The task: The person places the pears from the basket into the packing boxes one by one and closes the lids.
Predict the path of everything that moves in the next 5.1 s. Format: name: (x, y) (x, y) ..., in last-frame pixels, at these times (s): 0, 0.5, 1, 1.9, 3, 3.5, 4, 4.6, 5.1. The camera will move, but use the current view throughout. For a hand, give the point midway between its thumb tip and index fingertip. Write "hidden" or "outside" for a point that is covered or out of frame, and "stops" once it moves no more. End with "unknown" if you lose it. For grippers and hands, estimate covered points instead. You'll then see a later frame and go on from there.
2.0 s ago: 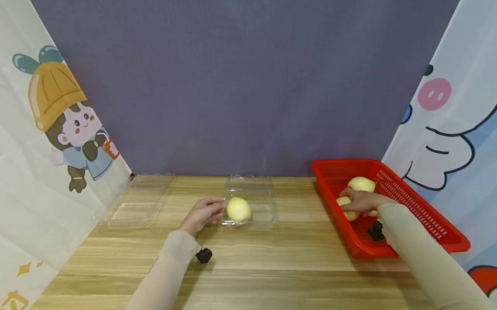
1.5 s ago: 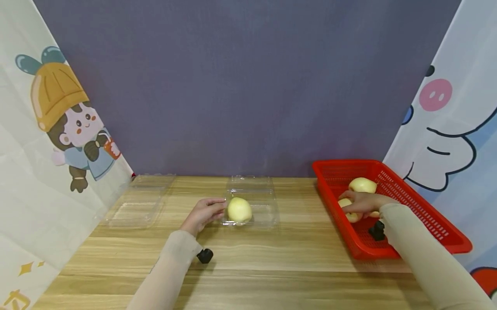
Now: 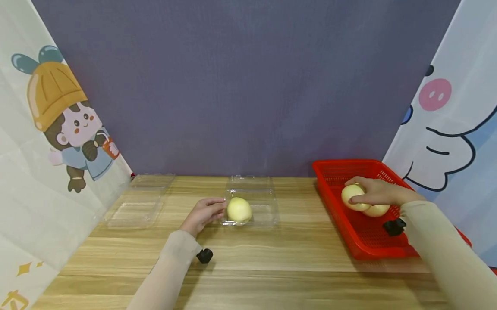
yellow pear: (355, 197) (354, 192) (345, 188) (327, 188) (299, 190) (282, 194) (271, 197) (266, 201) (262, 204)
right hand: (352, 196) (350, 191) (342, 188) (323, 189) (297, 192) (280, 196) (270, 200) (264, 203) (260, 207)

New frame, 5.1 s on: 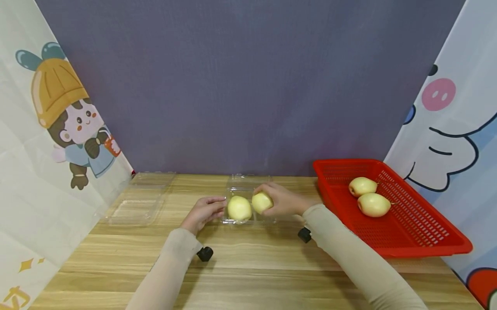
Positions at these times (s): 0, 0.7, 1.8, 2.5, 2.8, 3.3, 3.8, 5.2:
right hand: (261, 206) (259, 209) (259, 213) (259, 202) (263, 196) (273, 186) stops

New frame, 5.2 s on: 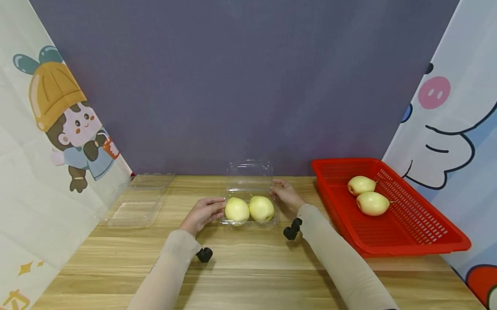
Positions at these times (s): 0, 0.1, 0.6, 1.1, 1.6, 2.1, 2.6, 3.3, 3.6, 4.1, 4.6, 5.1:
clear plastic clamshell box: (250, 197) (250, 197) (250, 194) (250, 193) (250, 195) (250, 198) (250, 201) (250, 205) stops

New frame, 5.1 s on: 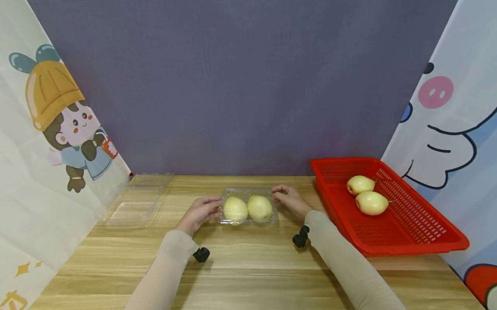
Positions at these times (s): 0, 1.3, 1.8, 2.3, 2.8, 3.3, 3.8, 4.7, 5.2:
left hand: (221, 202) (223, 215) stops
right hand: (274, 194) (275, 194) (277, 196) (276, 207) (277, 218) (275, 224) stops

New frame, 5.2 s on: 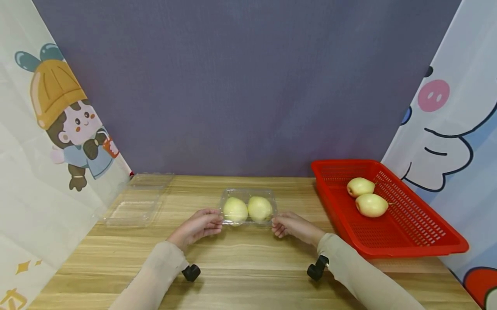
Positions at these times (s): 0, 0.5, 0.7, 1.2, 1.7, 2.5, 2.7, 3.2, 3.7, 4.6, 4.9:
left hand: (223, 219) (223, 219) (223, 218) (223, 218) (222, 214) (234, 206) stops
right hand: (274, 227) (274, 227) (274, 227) (274, 227) (274, 227) (274, 227) (274, 227) (275, 226) (280, 208) (261, 210) (261, 212)

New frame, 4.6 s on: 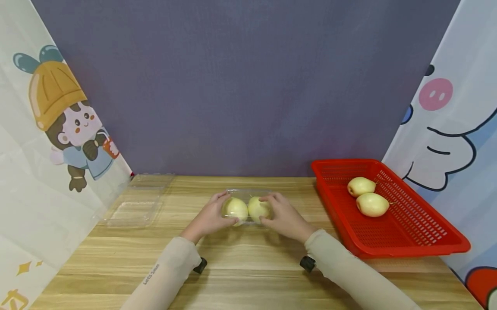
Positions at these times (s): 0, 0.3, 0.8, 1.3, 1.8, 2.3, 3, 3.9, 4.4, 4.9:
yellow pear: (260, 209) (260, 209) (262, 208) (270, 206) (279, 203) (284, 201) (287, 195) (288, 187) stops
clear plastic clamshell box: (249, 208) (249, 207) (251, 207) (259, 204) (268, 202) (274, 200) (277, 194) (279, 187) stops
yellow pear: (236, 211) (236, 211) (239, 210) (247, 208) (256, 205) (263, 203) (266, 197) (269, 189) stops
right hand: (262, 211) (262, 212) (265, 211) (274, 209) (283, 206) (289, 204) (289, 196) (290, 187) stops

